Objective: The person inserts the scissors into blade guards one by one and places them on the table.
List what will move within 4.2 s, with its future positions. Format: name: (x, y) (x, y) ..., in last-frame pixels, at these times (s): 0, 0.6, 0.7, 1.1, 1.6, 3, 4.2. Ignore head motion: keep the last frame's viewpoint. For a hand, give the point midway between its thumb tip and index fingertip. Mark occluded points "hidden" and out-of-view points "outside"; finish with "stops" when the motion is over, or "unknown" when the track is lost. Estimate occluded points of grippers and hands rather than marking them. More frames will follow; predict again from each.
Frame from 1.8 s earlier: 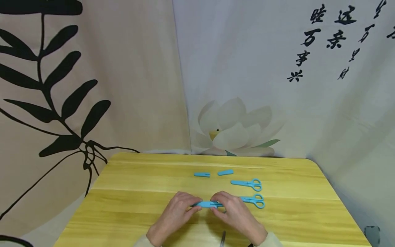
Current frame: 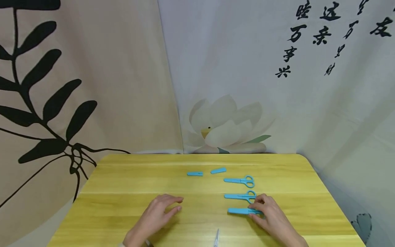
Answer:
left hand: (179, 203) (178, 203) (178, 203) (179, 204) (179, 203) (177, 192) (165, 195)
right hand: (244, 212) (243, 215) (243, 216) (243, 216) (241, 209) (219, 203) (199, 205)

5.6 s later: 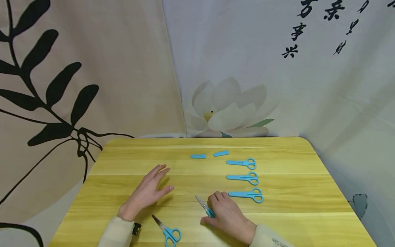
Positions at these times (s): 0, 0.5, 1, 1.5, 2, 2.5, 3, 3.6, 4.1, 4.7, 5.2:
blue-handled scissors: (208, 211) (212, 208) (214, 209) (227, 198) (231, 197) (231, 196) (231, 190) (231, 188) (229, 183) (229, 179) (226, 177)
blue plastic blade guard: (198, 156) (198, 156) (198, 156) (198, 156) (199, 157) (200, 158) (200, 159) (195, 157) (194, 157) (192, 161) (191, 166)
left hand: (168, 177) (168, 177) (179, 168) (193, 162) (195, 156) (197, 160) (197, 160) (192, 158) (191, 158) (189, 162) (188, 167)
right hand: (202, 213) (207, 210) (210, 211) (221, 204) (225, 202) (226, 201) (228, 195) (226, 189) (224, 185) (226, 181) (222, 178)

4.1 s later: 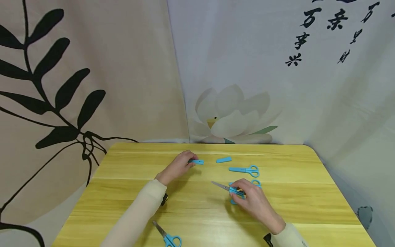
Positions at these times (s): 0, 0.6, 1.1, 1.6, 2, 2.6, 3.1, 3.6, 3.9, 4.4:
blue-handled scissors: (231, 189) (232, 185) (228, 183) (225, 183) (223, 184) (221, 183) (219, 184) (217, 184) stops
blue plastic blade guard: (197, 162) (194, 167) (193, 171) (193, 176) (194, 179) (193, 180) (195, 182) (196, 183) stops
left hand: (193, 163) (192, 168) (190, 172) (190, 177) (190, 179) (190, 181) (191, 183) stops
right hand: (226, 191) (228, 188) (225, 184) (221, 184) (219, 186) (217, 186) (215, 185) (213, 186) stops

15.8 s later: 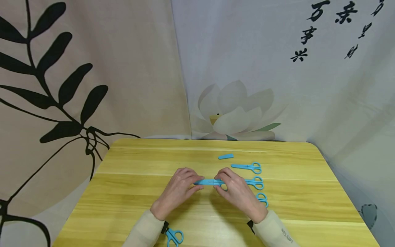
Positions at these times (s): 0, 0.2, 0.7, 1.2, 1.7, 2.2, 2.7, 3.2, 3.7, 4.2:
blue-handled scissors: (216, 183) (216, 183) (218, 186) (223, 187) (240, 181) (242, 181) (227, 173) (220, 170) stops
blue plastic blade guard: (204, 182) (205, 183) (208, 185) (211, 187) (228, 179) (230, 179) (216, 173) (210, 170) stops
left hand: (200, 184) (200, 184) (203, 187) (206, 185) (197, 179) (187, 177) (181, 176) unknown
right hand: (211, 184) (211, 184) (212, 187) (219, 189) (235, 183) (236, 182) (223, 174) (216, 170) stops

